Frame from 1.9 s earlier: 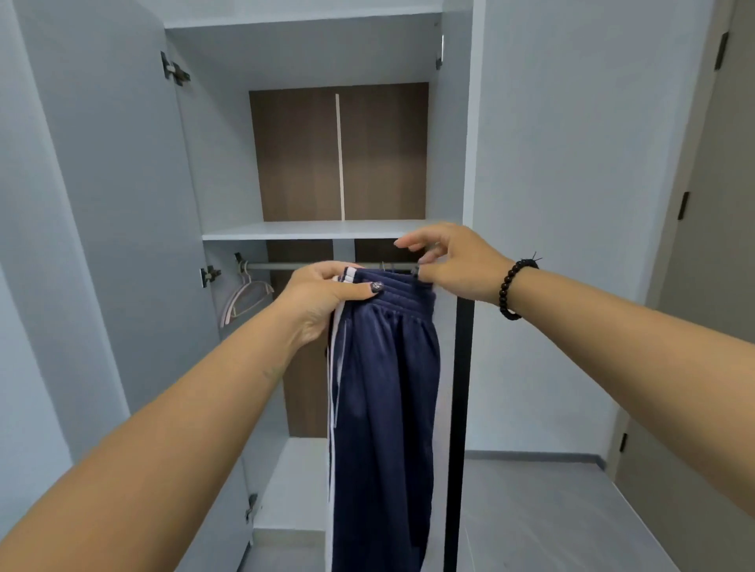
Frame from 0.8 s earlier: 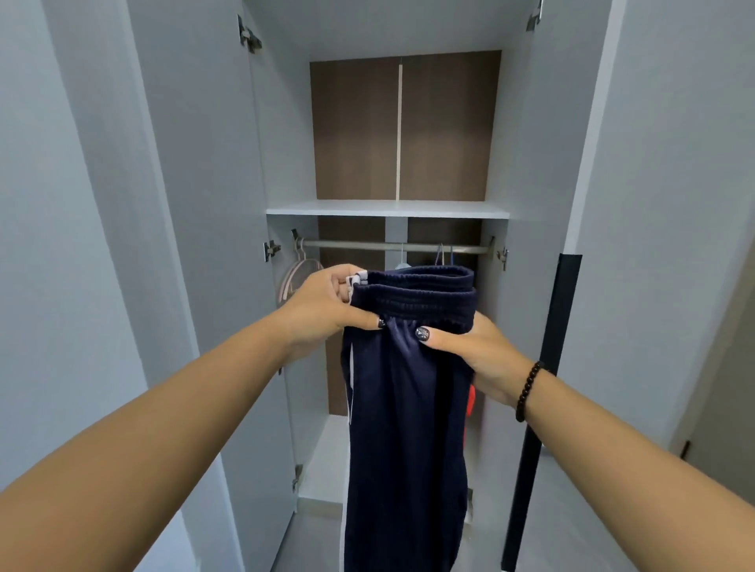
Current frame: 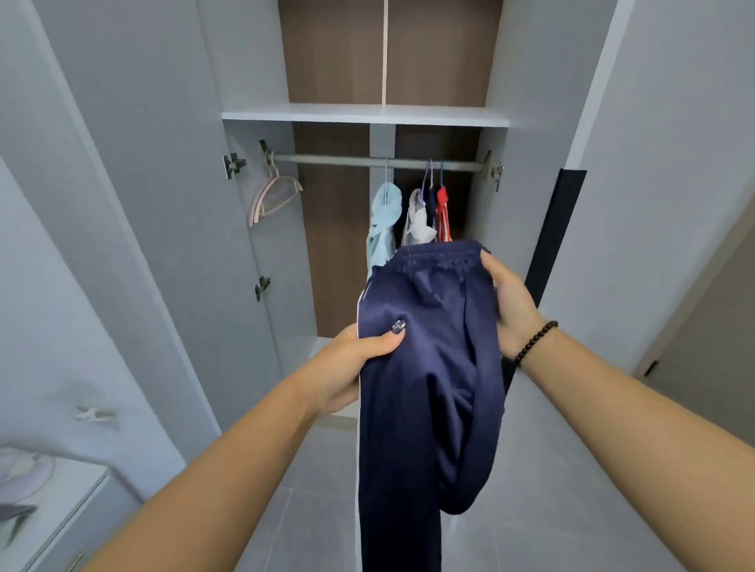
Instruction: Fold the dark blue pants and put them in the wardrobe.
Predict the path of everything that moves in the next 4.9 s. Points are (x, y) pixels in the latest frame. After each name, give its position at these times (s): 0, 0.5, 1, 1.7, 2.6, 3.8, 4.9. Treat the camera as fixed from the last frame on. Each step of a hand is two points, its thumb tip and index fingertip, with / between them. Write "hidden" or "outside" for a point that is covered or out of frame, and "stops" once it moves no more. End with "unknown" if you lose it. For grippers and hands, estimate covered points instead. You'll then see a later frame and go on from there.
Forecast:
shiny navy pants with white stripes: (425, 377) (391, 400) (430, 430) (405, 411) (435, 323) (400, 328) (426, 508)
left hand: (407, 331)/(421, 323) (345, 285)/(376, 292) (369, 363)/(378, 363) (388, 321)/(383, 315) (391, 223)/(388, 217) (357, 218)/(352, 212) (388, 478)/(388, 468)
right hand: (471, 254)/(440, 265) (444, 377)/(416, 369) (478, 333)/(476, 328) (463, 382)/(466, 354) (524, 240)/(519, 215) (489, 236)/(499, 232) (480, 480)/(487, 476)

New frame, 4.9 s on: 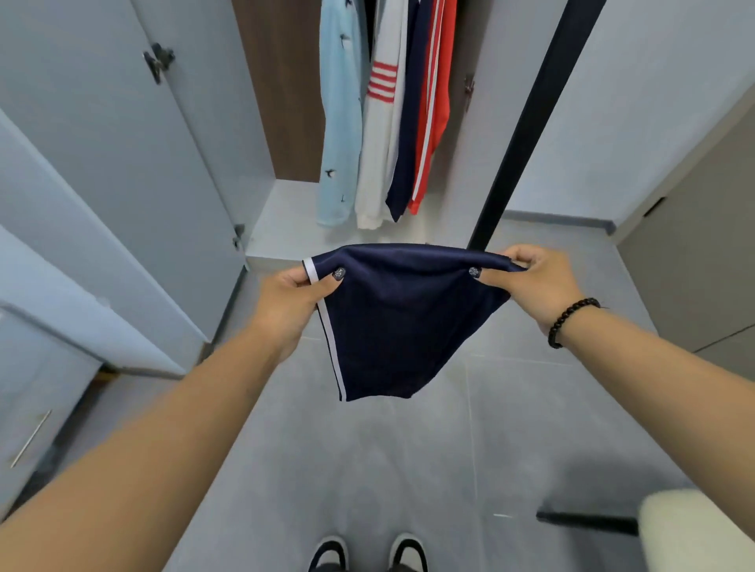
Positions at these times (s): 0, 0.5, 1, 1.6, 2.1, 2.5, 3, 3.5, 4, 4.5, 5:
shiny navy pants with white stripes: (395, 313) (391, 474) outside outside outside outside outside outside outside outside outside
left hand: (341, 277)/(342, 266) (312, 409)/(314, 402) unknown
right hand: (475, 276)/(486, 269) (522, 401)/(556, 413) unknown

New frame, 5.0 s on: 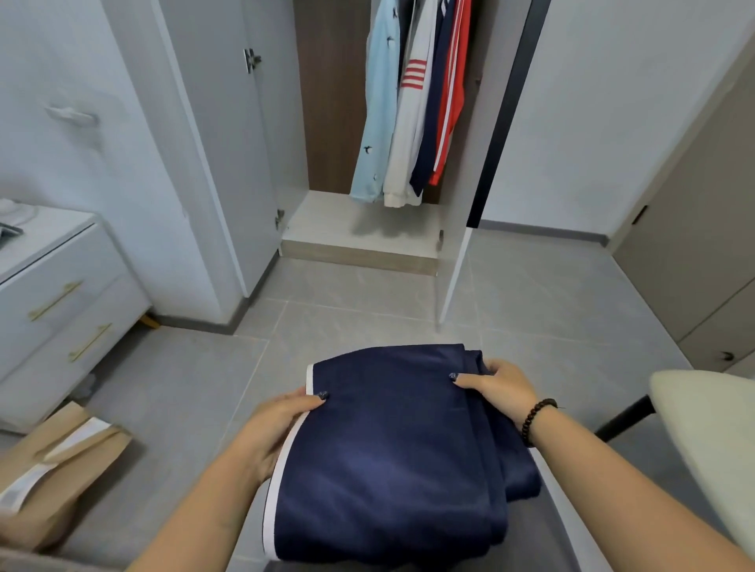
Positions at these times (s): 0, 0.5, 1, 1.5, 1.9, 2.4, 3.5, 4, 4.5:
shiny navy pants with white stripes: (395, 454) (378, 466) (351, 459) (382, 374) (406, 201) outside outside outside outside
left hand: (329, 409)/(338, 398) (333, 429)/(343, 434) (300, 437)/(306, 443) (345, 359)/(349, 364) (371, 203)/(368, 211) outside outside outside outside
right hand: (449, 378)/(454, 377) (427, 402)/(426, 393) (399, 432)/(398, 429) (411, 374)/(413, 362) (444, 222)/(448, 212) outside outside outside outside

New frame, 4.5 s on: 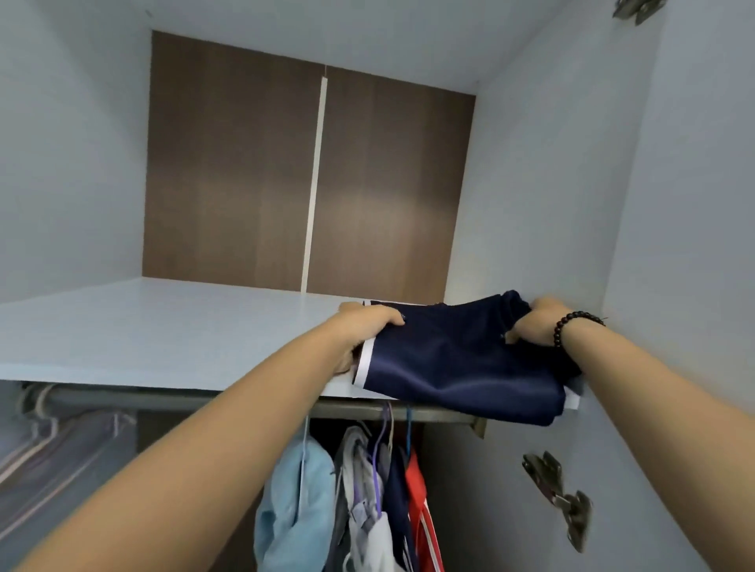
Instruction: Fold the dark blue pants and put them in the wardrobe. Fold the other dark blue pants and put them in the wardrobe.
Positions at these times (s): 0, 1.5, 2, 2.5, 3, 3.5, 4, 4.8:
shiny navy pants with white stripes: (462, 356) (455, 336) (471, 347) stops
left hand: (406, 328)/(395, 329) (412, 348)/(377, 318) (380, 502)/(331, 421) unknown
right hand: (500, 343)/(517, 330) (478, 359)/(475, 376) (463, 524)/(463, 457) outside unknown

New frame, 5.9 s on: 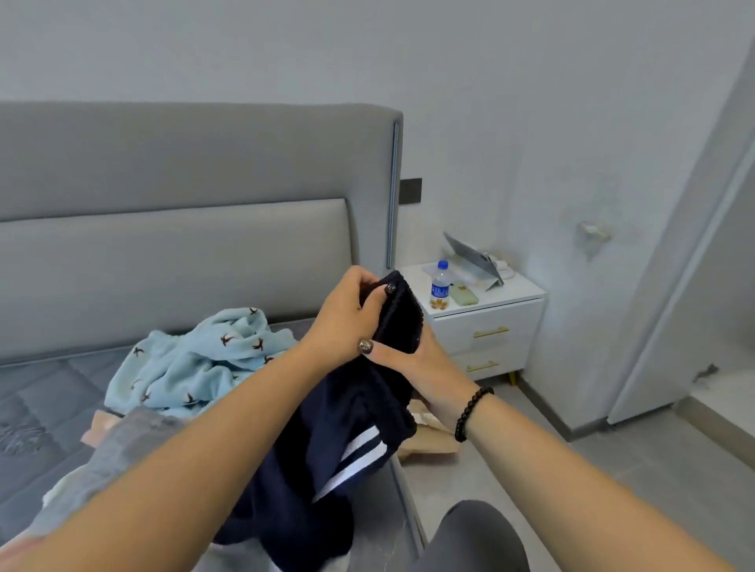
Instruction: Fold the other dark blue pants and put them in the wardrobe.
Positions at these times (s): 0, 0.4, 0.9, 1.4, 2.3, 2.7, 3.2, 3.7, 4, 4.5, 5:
dark navy track pants with white stripes: (324, 436) (474, 380) outside outside outside outside outside (733, 338) (616, 306) (579, 311) (666, 346)
left hand: (385, 284)/(383, 291) (532, 222)/(507, 211) outside outside outside outside outside outside/(741, 187) (670, 112)/(646, 163) (614, 161)/(624, 179) (684, 249)/(690, 192)
right hand: (355, 353)/(384, 307) (554, 316)/(561, 294) outside outside unknown

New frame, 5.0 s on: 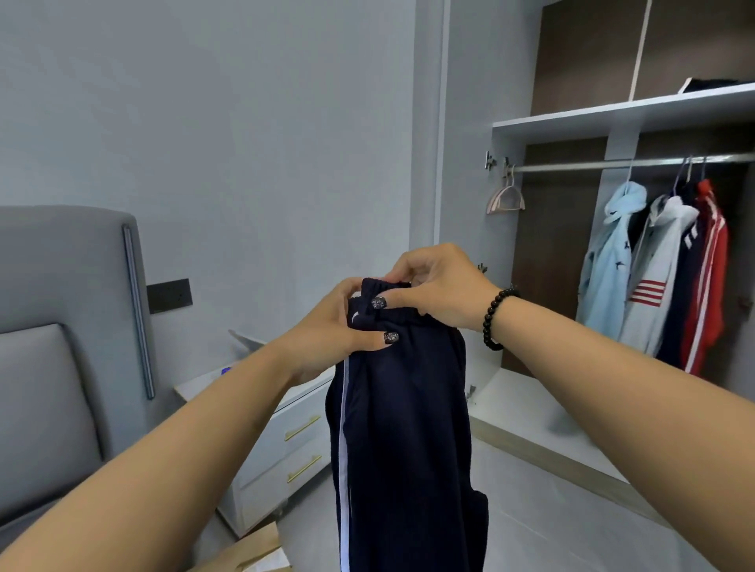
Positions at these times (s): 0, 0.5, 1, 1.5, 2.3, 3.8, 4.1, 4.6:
dark navy track pants with white stripes: (403, 436) (403, 429) (384, 417) (560, 493) outside outside outside outside
left hand: (390, 343)/(384, 292) (378, 324)/(395, 258) (371, 280)/(371, 235) (602, 335)/(606, 365) outside outside (385, 543)/(415, 545) (376, 566)/(381, 568)
right hand: (376, 301)/(382, 292) (421, 325)/(411, 267) (431, 270)/(414, 241) (650, 305)/(677, 238) outside (594, 506)/(598, 516) (425, 455)/(426, 455) (385, 510)/(388, 499)

